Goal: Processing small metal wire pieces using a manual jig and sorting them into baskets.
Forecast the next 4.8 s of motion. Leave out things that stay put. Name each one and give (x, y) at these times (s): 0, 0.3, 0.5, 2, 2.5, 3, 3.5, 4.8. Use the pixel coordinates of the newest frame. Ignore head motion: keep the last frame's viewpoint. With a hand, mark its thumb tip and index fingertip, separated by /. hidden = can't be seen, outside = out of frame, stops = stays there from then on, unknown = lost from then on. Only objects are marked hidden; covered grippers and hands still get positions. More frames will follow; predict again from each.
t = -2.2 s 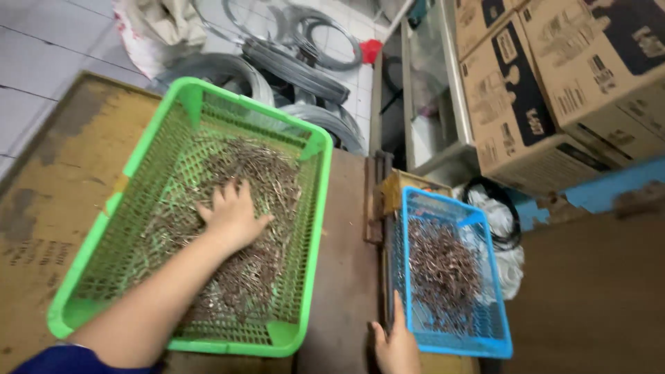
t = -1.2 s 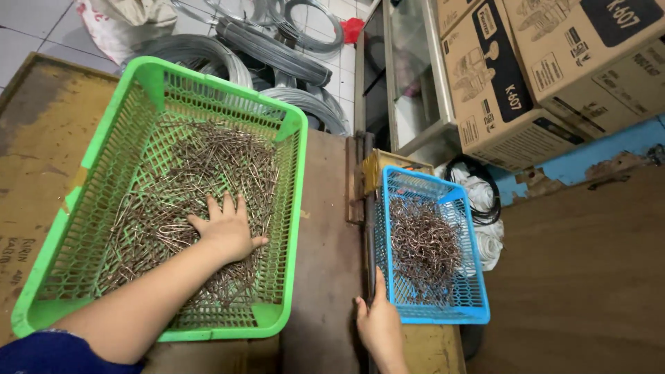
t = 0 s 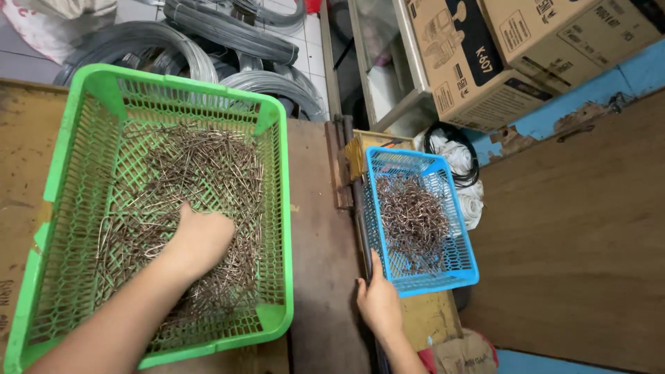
metal jig lever: (367, 255) (366, 255) (367, 256) (365, 254) (364, 254) (364, 256) (367, 258) (402, 245)
U-shaped copper wire piece: hidden hidden hidden (227, 191) (219, 200) (226, 191) (266, 193) (327, 176)
left hand: (212, 240)/(212, 251) (248, 234)/(240, 222) (244, 226)/(212, 181) (229, 200)/(231, 189) (219, 186)/(219, 180) (217, 189)/(221, 184) (252, 210)/(251, 198) (313, 184)/(312, 182)
right hand: (360, 282)/(374, 252) (360, 281)/(373, 251) (361, 281)/(373, 252) (357, 280)/(373, 251) (357, 279)/(373, 251) (358, 280)/(373, 251) (357, 283)/(375, 245) (396, 279)/(398, 232)

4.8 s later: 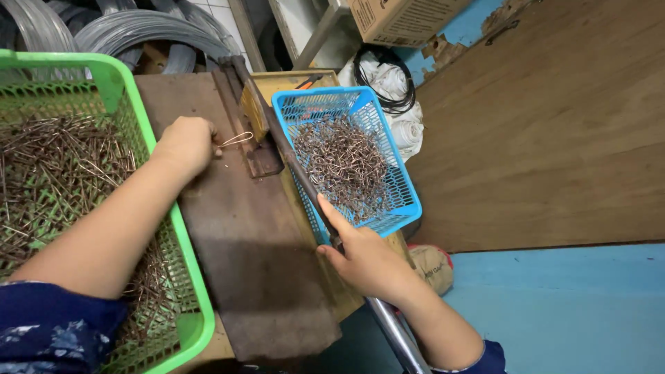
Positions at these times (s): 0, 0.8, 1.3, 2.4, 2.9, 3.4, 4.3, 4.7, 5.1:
metal jig lever: (322, 213) (313, 218) (301, 225) (302, 239) (302, 238) (304, 236) (332, 210) (320, 219) (303, 229)
U-shaped copper wire piece: (236, 139) (259, 134) (263, 132) (275, 132) hidden hidden (248, 143) (239, 174) (353, 147)
left hand: (220, 154)/(218, 151) (248, 144)/(247, 137) (248, 145)/(248, 137) (352, 215)/(349, 178) (348, 211)/(344, 184) (331, 199)/(333, 174) (228, 137)/(229, 139) (209, 168)/(213, 170) (269, 126)/(270, 103)
right hand: (321, 254)/(317, 198) (311, 260)/(315, 204) (299, 259)/(304, 212) (306, 264)/(307, 234) (302, 251)/(307, 240) (294, 255)/(310, 222) (328, 241)/(327, 180) (314, 256)/(323, 202) (297, 258)/(309, 216)

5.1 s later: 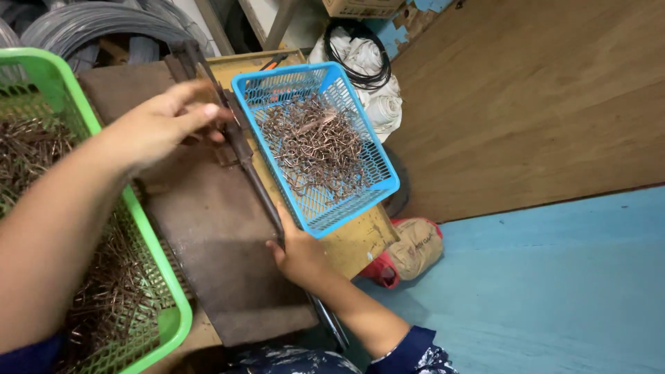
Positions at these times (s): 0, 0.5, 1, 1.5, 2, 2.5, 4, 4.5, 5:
metal jig lever: (273, 216) (273, 220) (277, 201) (275, 203) stops
left hand: (213, 110)/(215, 85) (160, 212)/(156, 181) (77, 205)/(63, 181) (107, 248)/(76, 221) (74, 220)/(77, 218) (84, 218)/(87, 201) (44, 228)/(63, 212) (86, 220)/(94, 212) (87, 222)/(88, 216)

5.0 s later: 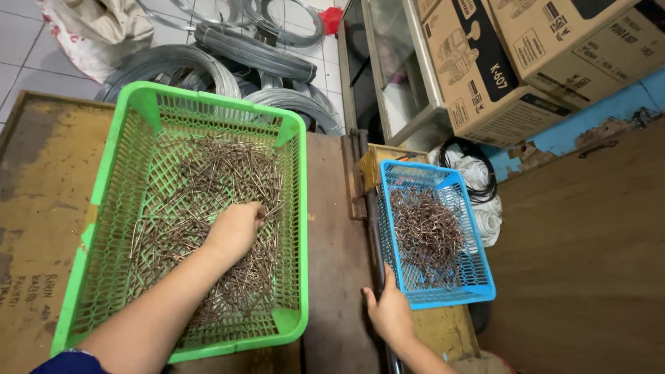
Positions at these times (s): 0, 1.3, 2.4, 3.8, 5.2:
metal jig lever: (377, 267) (383, 269) (409, 257) (383, 265) (377, 282)
U-shaped copper wire piece: (269, 212) (320, 207) (350, 185) (367, 183) hidden
left hand: (260, 223)/(261, 219) (306, 219)/(306, 212) (345, 190)/(346, 187) (347, 186)/(345, 169) (420, 263)/(420, 243)
right hand: (368, 290)/(387, 265) (375, 297)/(390, 254) (402, 289)/(409, 243) (377, 288)/(390, 253) (371, 293)/(383, 277)

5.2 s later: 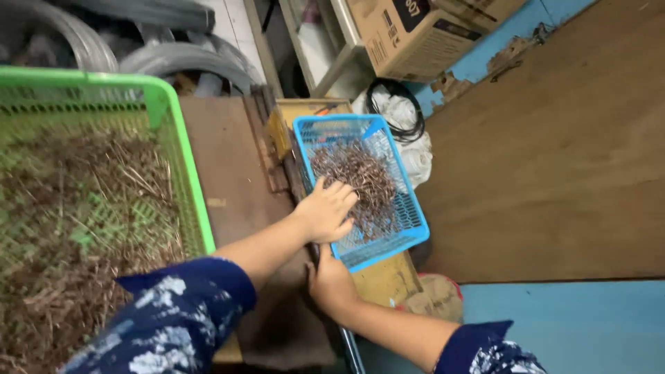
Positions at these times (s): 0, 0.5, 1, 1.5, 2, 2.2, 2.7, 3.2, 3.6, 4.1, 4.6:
metal jig lever: (314, 252) (313, 251) (311, 243) (310, 239) (327, 234) (336, 217) (337, 218) (310, 245) (307, 244) (308, 244) (315, 233)
U-shaped copper wire piece: hidden hidden hidden (269, 154) (266, 156) (274, 163) (268, 183) (284, 158) hidden hidden hidden
left hand: (353, 223)/(350, 202) (350, 222)/(345, 204) (294, 179)/(296, 158) (260, 158)/(261, 147) (255, 158)/(257, 156) (263, 163)/(263, 159) (249, 175)/(248, 173) (285, 166)/(277, 166) (260, 184)/(256, 124) (205, 226)/(211, 203) (156, 232)/(129, 191)
right hand: (309, 265)/(319, 245) (309, 266)/(318, 242) (306, 265)/(318, 233) (307, 267)/(316, 226) (319, 264)/(329, 215) (332, 251)/(336, 203) (336, 254)/(341, 204) (305, 273)/(315, 234) (301, 271)/(315, 233) (302, 267)/(316, 232) (310, 260)/(322, 228)

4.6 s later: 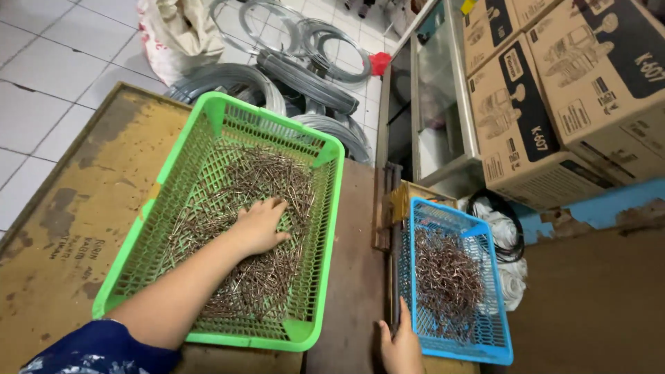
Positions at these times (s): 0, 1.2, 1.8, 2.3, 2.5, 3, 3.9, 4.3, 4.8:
metal jig lever: (395, 299) (394, 301) (390, 301) (391, 299) (391, 300) (391, 302) (393, 299) (393, 300) (416, 304)
U-shaped copper wire piece: hidden hidden hidden (284, 217) (288, 216) (290, 218) (296, 227) (320, 245) (348, 214)
left hand: (291, 237)/(287, 202) (282, 221)/(279, 225) (278, 211)/(277, 191) (282, 215)/(286, 209) (286, 216)/(291, 211) (290, 218)/(294, 213) (295, 232)/(298, 227) (308, 252)/(310, 248) (338, 218)/(337, 222)
right hand: (382, 323)/(402, 298) (382, 323)/(402, 300) (379, 323)/(399, 302) (380, 322)/(398, 300) (380, 323)/(399, 301) (380, 324)/(397, 302) (380, 324)/(404, 290) (374, 322)/(404, 290) (405, 325)/(424, 288)

